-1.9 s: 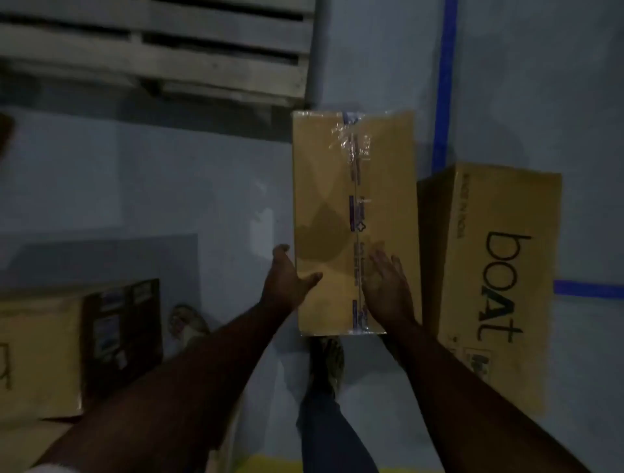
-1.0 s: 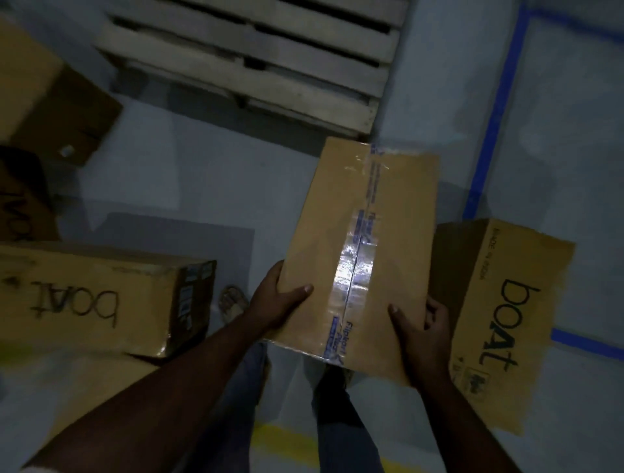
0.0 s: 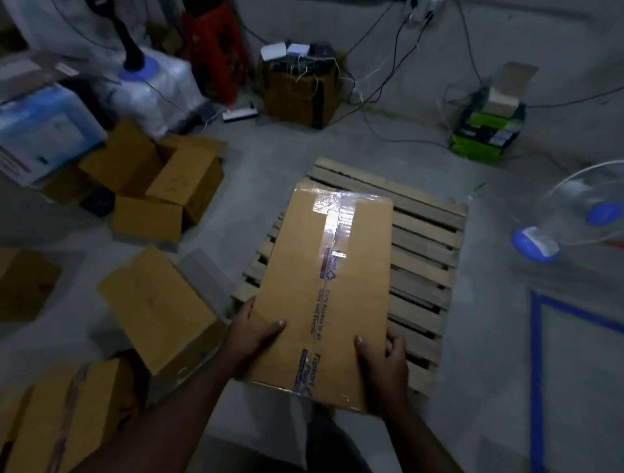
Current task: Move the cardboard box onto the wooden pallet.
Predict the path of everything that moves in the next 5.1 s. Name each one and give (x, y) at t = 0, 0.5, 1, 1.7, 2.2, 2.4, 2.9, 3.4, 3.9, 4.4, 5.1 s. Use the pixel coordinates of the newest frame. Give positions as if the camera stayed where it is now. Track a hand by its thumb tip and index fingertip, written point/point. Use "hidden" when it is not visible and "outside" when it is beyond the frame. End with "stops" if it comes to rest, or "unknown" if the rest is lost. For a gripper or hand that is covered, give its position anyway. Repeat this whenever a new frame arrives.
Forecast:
cardboard box with printed tape and white labels: (327, 293) (305, 236) (312, 208) (322, 196) (323, 183) (323, 182) (325, 179) (322, 175) (316, 179) stops
left hand: (287, 323)/(268, 302) (277, 215)/(269, 205) (282, 194)/(280, 188) (289, 211)/(287, 184) (285, 200)/(286, 177) (283, 198)/(286, 177) (281, 193)/(284, 175) (285, 191)/(287, 184) (298, 184)/(304, 177) (307, 220)/(315, 216) outside
right hand: (358, 339)/(382, 329) (320, 237)/(344, 227) (311, 207)/(330, 197) (311, 214)/(336, 196) (313, 207)/(324, 191) (314, 208)/(324, 191) (313, 206)/(323, 191) (314, 198)/(325, 188) (321, 192)/(323, 186) (351, 238)/(352, 227) outside

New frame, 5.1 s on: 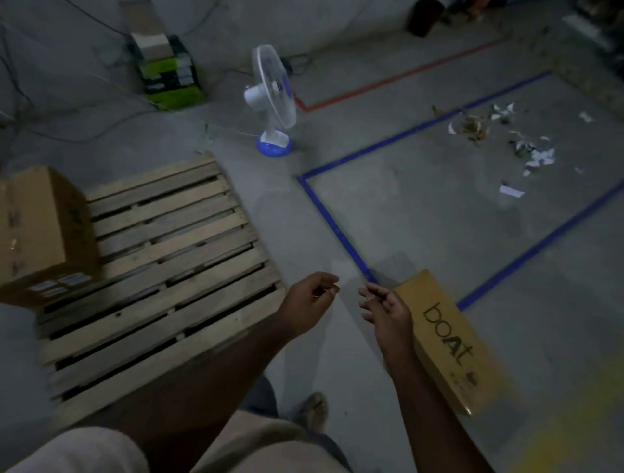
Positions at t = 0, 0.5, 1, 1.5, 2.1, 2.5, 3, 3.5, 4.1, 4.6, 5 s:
boAt cardboard box with torn top: (449, 339) (449, 339) (449, 339) (424, 340) (400, 361) (385, 363) (331, 350) (217, 330) (102, 254) (85, 220) (103, 200)
left hand: (332, 292)/(337, 283) (411, 277)/(412, 272) (477, 320)/(473, 314) (461, 354)/(457, 352) (436, 379)/(404, 375) (419, 398)/(395, 394) (373, 425)/(337, 417) (213, 420)/(186, 415) (37, 304)/(17, 290) (18, 252)/(6, 236) (67, 229)/(45, 216)
right hand: (367, 296)/(365, 287) (443, 289)/(441, 280) (497, 316)/(492, 311) (469, 349)/(480, 333) (445, 366)/(453, 353) (444, 373)/(442, 356) (421, 369)/(410, 335) (298, 364)/(283, 304) (123, 276)/(139, 235) (88, 237)/(103, 207) (120, 222)/(127, 201)

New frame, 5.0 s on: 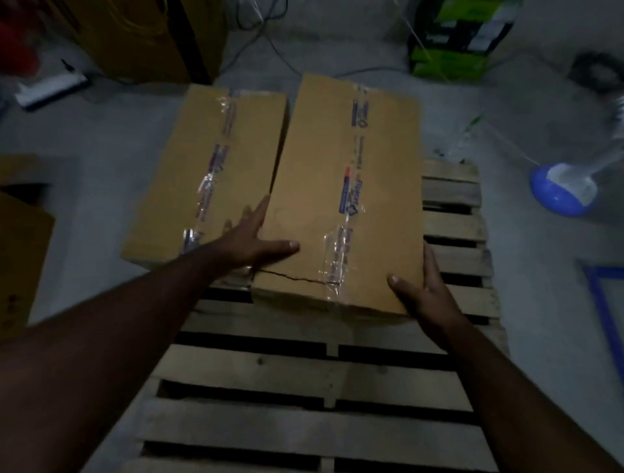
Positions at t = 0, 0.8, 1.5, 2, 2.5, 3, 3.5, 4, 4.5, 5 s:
boAt cardboard box with torn top: (346, 195) (329, 207) (331, 211) (333, 207) (334, 203) (348, 179) stops
left hand: (298, 246)/(271, 193) (271, 306)/(266, 230) (280, 311)/(260, 243) (285, 312)/(250, 257) (283, 293)/(258, 241) (281, 314)/(264, 267) outside outside outside outside
right hand: (388, 278)/(413, 237) (352, 314)/(382, 252) (364, 284)/(377, 268) (370, 288)/(385, 267) (373, 273)/(381, 254) (360, 286)/(367, 270) outside outside outside outside

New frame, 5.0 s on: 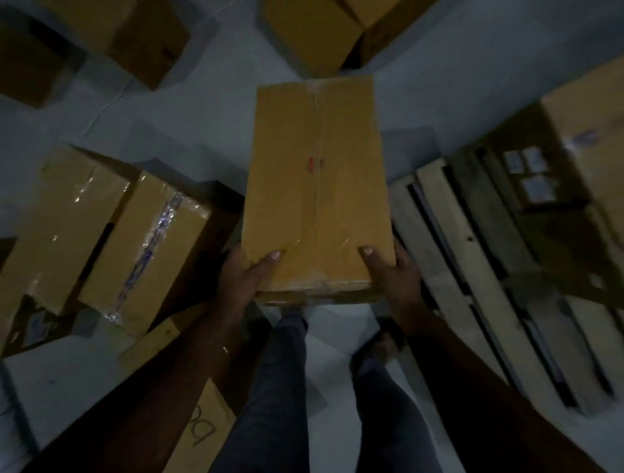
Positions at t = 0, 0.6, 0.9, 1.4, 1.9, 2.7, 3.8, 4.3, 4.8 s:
cardboard box with clear tape: (316, 185) (547, 292) outside outside outside outside outside outside outside
left hand: (281, 252)/(260, 237) (576, 466)/(526, 383) outside outside outside outside outside outside outside
right hand: (365, 248)/(373, 233) outside outside outside outside outside outside outside outside

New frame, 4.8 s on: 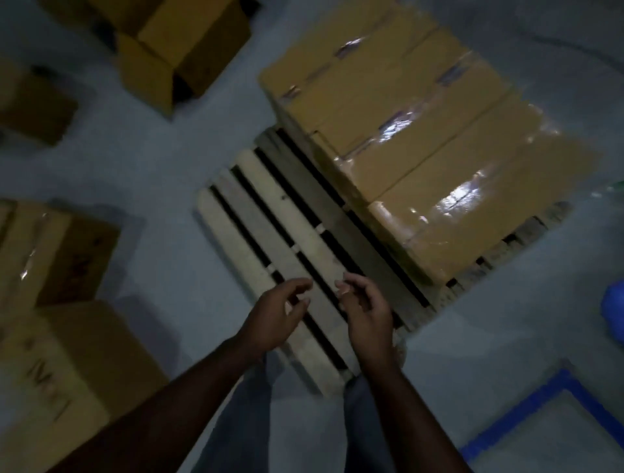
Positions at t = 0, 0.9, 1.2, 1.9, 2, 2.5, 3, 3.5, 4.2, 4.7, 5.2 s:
boAt cardboard box with Flipkart tape: (68, 380) (68, 380) (68, 380) (68, 380) (65, 379) (88, 354) (87, 352) (36, 360) (87, 214) (180, 172) (194, 162)
left hand: (306, 299)/(311, 284) outside outside (12, 447)/(9, 437) (31, 431)/(13, 434) (26, 402)/(54, 403) (53, 396)/(65, 395) outside (23, 222)/(46, 191) (145, 172)/(160, 152) (167, 169)/(178, 149)
right hand: (341, 285)/(341, 277) outside outside (34, 428)/(51, 402) (40, 424)/(58, 386) (71, 372)/(100, 346) (75, 372)/(101, 353) (12, 417)/(44, 384) (70, 268)/(117, 250) (167, 210)/(204, 212) (183, 203)/(216, 204)

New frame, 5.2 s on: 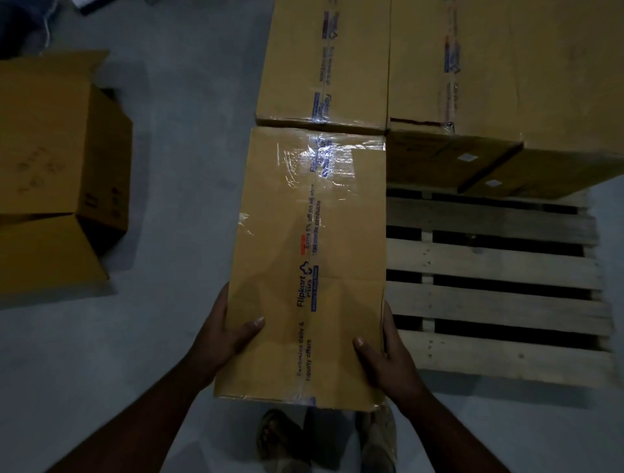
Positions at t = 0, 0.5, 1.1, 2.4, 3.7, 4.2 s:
boAt cardboard box with Flipkart tape: (308, 268) (310, 260) (309, 370) stops
left hand: (266, 319)/(244, 280) (260, 308)/(231, 280) unknown
right hand: (354, 337)/(380, 295) (350, 328)/(385, 289) outside outside unknown

